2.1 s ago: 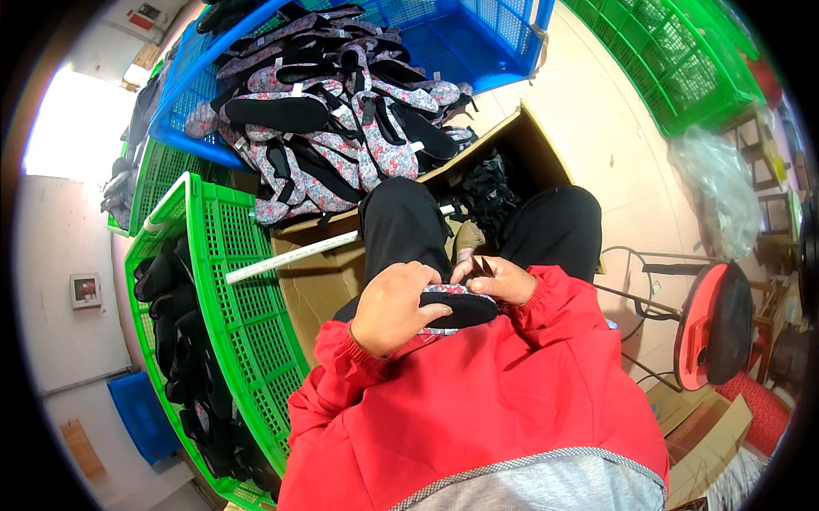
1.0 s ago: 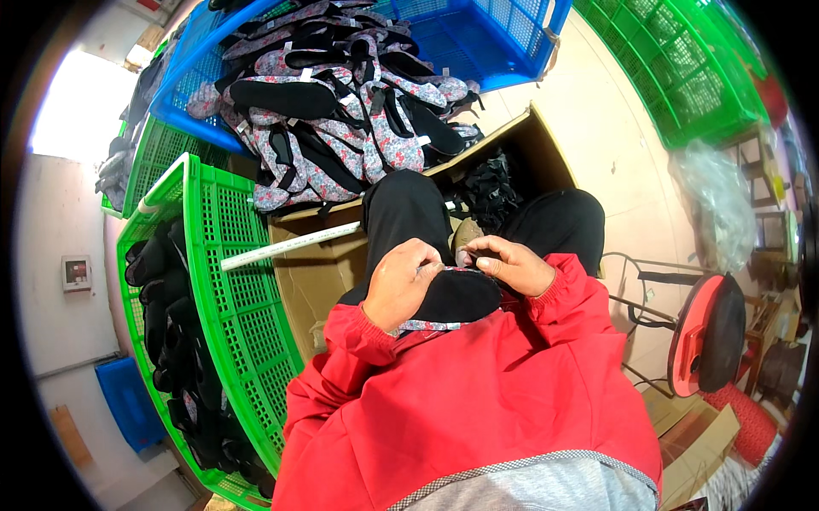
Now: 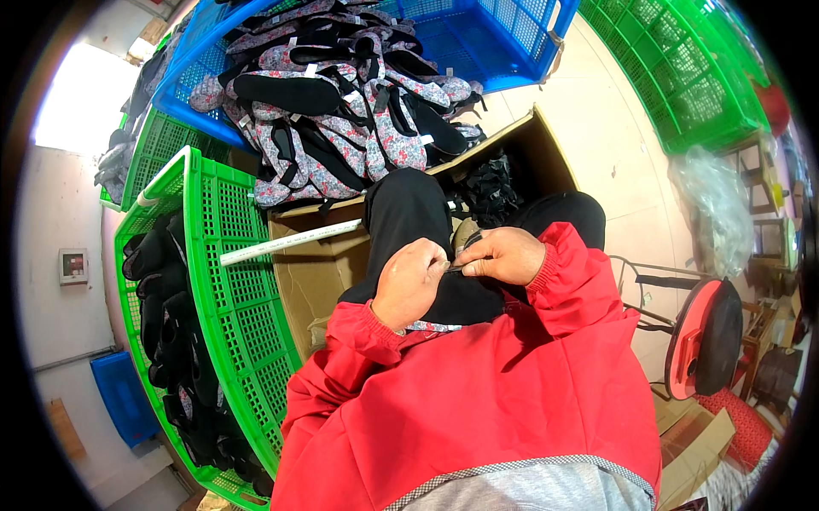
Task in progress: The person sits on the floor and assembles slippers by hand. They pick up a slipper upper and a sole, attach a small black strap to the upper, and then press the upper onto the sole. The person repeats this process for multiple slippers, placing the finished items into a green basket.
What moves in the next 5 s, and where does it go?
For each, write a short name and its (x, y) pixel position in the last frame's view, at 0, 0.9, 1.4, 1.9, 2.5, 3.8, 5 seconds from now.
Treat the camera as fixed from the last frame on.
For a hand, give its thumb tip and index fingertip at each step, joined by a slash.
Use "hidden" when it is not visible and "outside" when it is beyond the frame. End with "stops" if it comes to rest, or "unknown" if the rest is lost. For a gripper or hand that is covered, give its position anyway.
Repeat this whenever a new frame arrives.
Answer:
black slipper with floral lining: (456, 299) (451, 297) (445, 296) (452, 289) (500, 213) (416, 262) (418, 213)
small dark thread snips: (463, 264) (494, 280) (492, 281) (500, 267) (576, 235) hidden (446, 175)
left hand: (443, 263)/(439, 262) (452, 213)/(457, 209) (453, 240)/(449, 232) (424, 307)/(436, 284) (483, 255)/(497, 228) (400, 248)/(399, 248) (412, 243)/(398, 231)
right hand: (467, 274)/(457, 266) (479, 310)/(470, 291) (476, 303)/(467, 288) (492, 273)/(466, 274) (553, 237)/(542, 213) (425, 276)/(424, 254) (417, 190)/(415, 190)

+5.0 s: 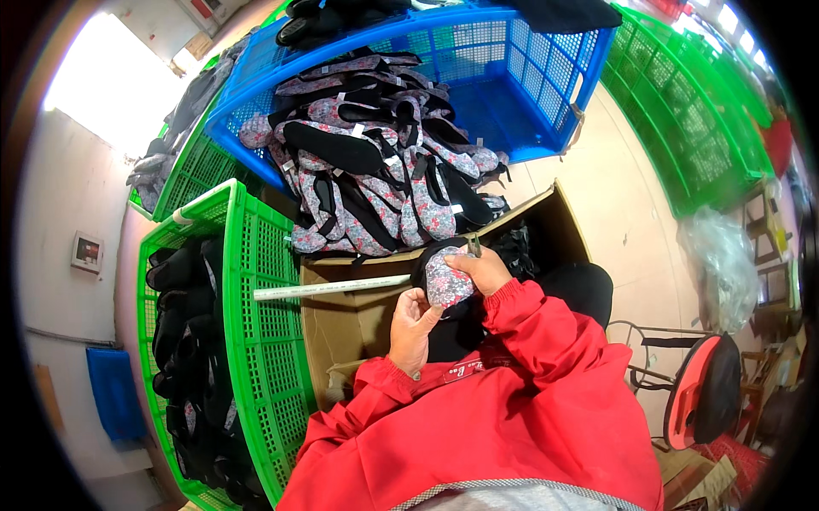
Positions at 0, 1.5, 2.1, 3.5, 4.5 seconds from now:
black slipper with floral lining: (448, 278) (441, 279) (447, 279) (447, 275) (447, 258)
small dark thread snips: (475, 247) (469, 285) (475, 283) (478, 274) (467, 282)
left hand: (440, 305)/(428, 293) (406, 291)/(404, 289) (454, 311)/(445, 284) (454, 307)/(447, 284) (417, 239)/(415, 236)
right hand: (448, 258)/(446, 257) (447, 296)/(450, 279) (451, 292)/(454, 277) (476, 286)/(476, 269) (467, 290)/(463, 276)

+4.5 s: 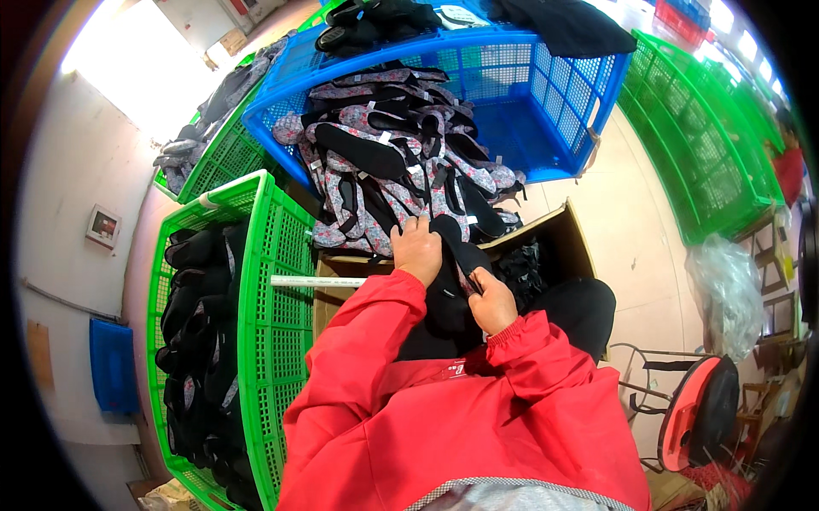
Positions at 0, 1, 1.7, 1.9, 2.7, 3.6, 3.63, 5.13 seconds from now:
black slipper with floral lining: (458, 262) (449, 286) (449, 333) (443, 329) (478, 307) (464, 322) stops
small dark thread snips: (475, 285) (506, 295) (496, 318) (502, 309) (545, 297) (526, 295) (527, 294) (513, 296)
left hand: (431, 242)/(430, 239) (393, 264)/(382, 244) (421, 282)/(411, 253) (407, 274)/(403, 253) (435, 288)/(426, 270) (440, 294)/(431, 272) (441, 295)/(432, 272) (460, 301)/(440, 282)
right hand: (474, 293)/(472, 279) (491, 309)/(488, 301) (480, 332)/(477, 320) (496, 319)/(490, 308) (524, 296)/(516, 295) (505, 302)/(501, 299) (506, 299)/(502, 295) (497, 300)/(498, 293)

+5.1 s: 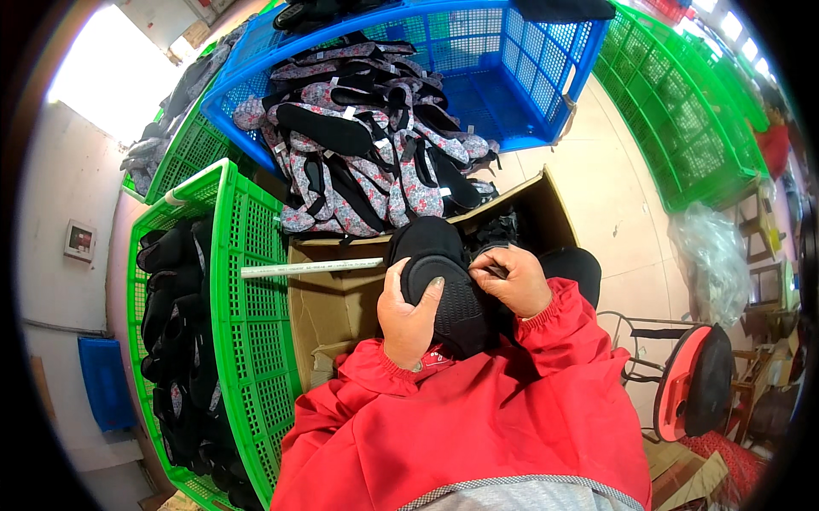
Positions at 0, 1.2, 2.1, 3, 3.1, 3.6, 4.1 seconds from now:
black slipper with floral lining: (448, 304) (424, 316) (454, 248) (435, 274) (432, 293) (437, 307) (437, 309)
small dark thread snips: (494, 271) (474, 300) (492, 273) (498, 275) (511, 272) (504, 297) (505, 288)
left hand: (438, 280)/(415, 260) (341, 254)/(384, 277) (376, 264)/(393, 249) (400, 277)/(413, 281) (406, 296)/(418, 302) (440, 297)/(465, 281) (446, 285)/(467, 276)
right hand: (477, 276)/(478, 268) (466, 314)/(457, 298) (474, 277)/(477, 274) (492, 277)/(484, 269) (499, 275)/(490, 263) (478, 300)/(472, 285) (483, 293)/(481, 266)

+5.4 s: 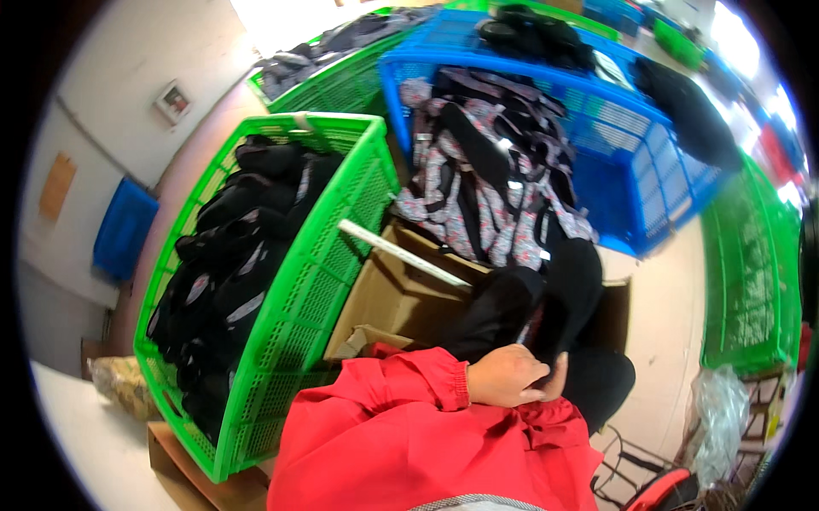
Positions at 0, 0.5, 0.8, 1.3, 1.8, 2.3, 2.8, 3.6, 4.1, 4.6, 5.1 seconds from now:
black slipper with floral lining: (563, 304) (523, 361) (517, 371) (508, 370) (509, 366) (469, 342) (147, 301) (187, 308) hidden hidden hidden
black slipper with floral lining: (417, 208) (417, 208) (417, 208) (417, 208) (417, 208) (417, 208) (417, 208) (417, 208) (417, 208) (404, 197) (414, 247)
left hand: (540, 393)/(537, 377) (507, 331)/(507, 306) (508, 343)/(499, 321) (501, 339)/(487, 324) (494, 331)/(486, 320) (434, 302)/(437, 301) (154, 337)/(163, 332) (224, 305)/(222, 297) (413, 217)/(391, 201) (403, 204)/(396, 200) (392, 278)/(383, 258)
right hand: (568, 356)/(544, 338) (558, 378)/(533, 368) (555, 378)/(528, 377) (552, 368)/(525, 374) (552, 363)/(529, 368) (525, 374)/(522, 362) (525, 368)/(523, 362) (513, 371)/(503, 371) (521, 368)/(511, 369) (522, 366)/(512, 364) (527, 366)/(519, 365)

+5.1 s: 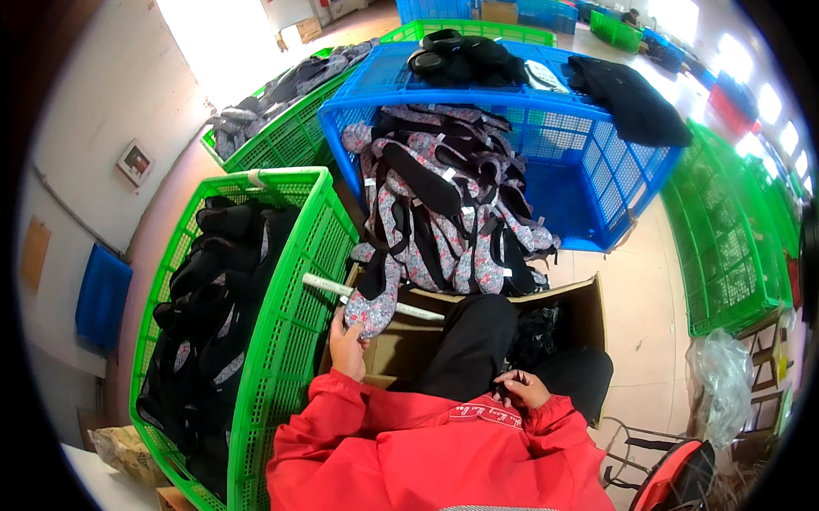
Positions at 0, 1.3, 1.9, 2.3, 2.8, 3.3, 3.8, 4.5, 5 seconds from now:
black slipper with floral lining: (374, 291) (462, 377) (472, 381) (473, 381) (471, 382) (481, 379) (497, 363) stops
small dark thread snips: (509, 376) (527, 373) (550, 354) (539, 359) (528, 366) stops
left hand: (358, 324)/(347, 307) (479, 361)/(492, 340) (510, 350)/(508, 350) (515, 340)/(514, 344) (514, 349)/(512, 351) (504, 361)/(503, 356) stops
right hand: (506, 382)/(498, 383) (517, 371)/(513, 363) (549, 355)/(537, 343) (549, 360)/(535, 360) (532, 372)/(531, 369) (530, 378)/(529, 373) (532, 380)/(528, 374) (529, 371)/(532, 375) (527, 370)/(532, 375)

